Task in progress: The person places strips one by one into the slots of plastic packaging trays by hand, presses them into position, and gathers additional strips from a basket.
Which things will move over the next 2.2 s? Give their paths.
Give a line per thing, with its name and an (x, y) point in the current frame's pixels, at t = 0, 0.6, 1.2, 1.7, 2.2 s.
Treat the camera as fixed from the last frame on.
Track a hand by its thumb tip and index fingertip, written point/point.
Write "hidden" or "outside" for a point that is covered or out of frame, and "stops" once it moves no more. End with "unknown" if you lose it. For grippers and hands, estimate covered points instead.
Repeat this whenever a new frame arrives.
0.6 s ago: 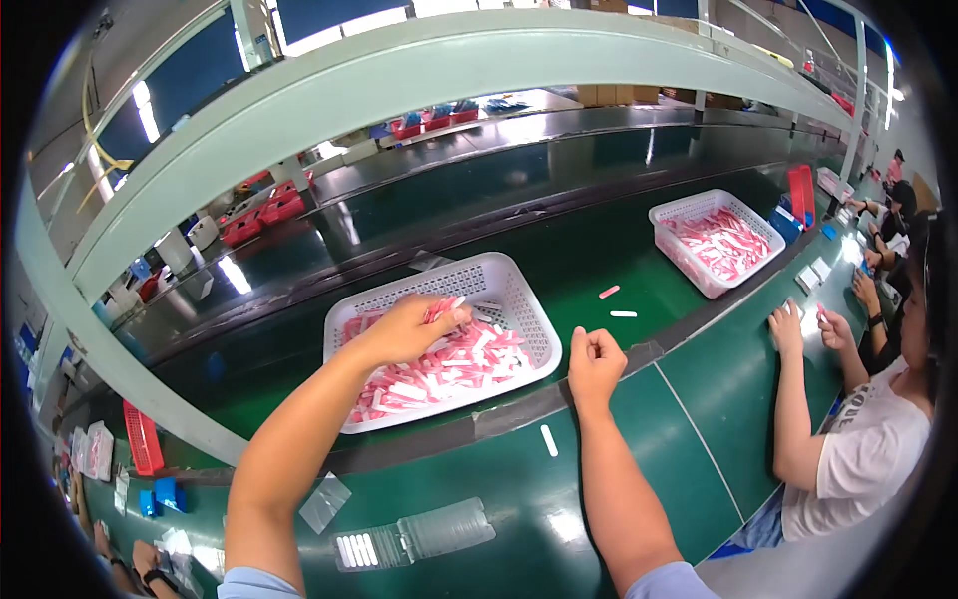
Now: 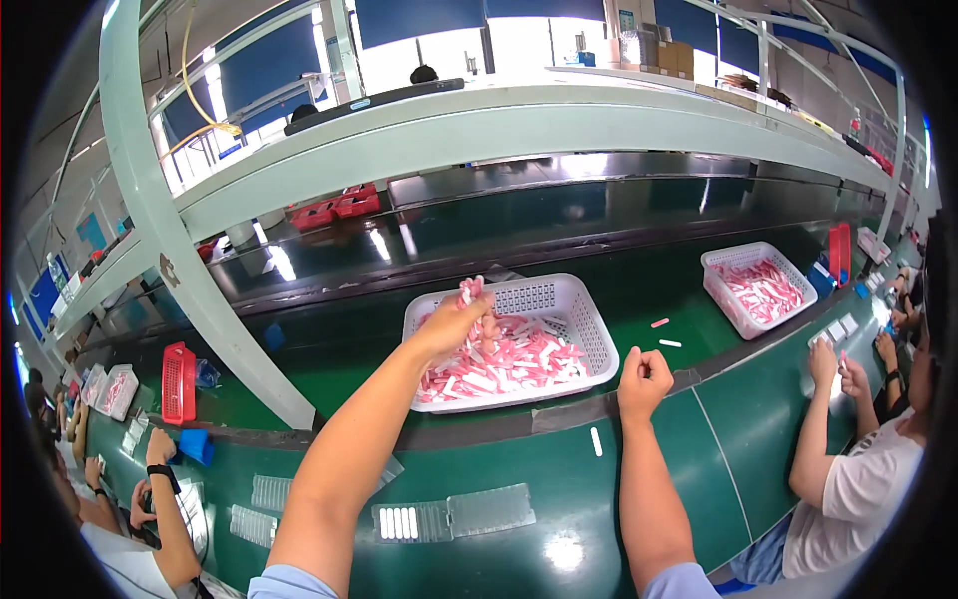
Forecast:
bunch of pink and white strips: (474, 308) (474, 307) (490, 417) (408, 571) outside
left hand: (494, 293)/(489, 316) (490, 285)/(491, 314) (519, 408)/(506, 426) (435, 538)/(424, 554) (420, 584)/outside
right hand: (638, 350)/(640, 370) (510, 387)/(520, 351) (484, 455)/(492, 361) (410, 593)/(371, 535) outside/(355, 589)

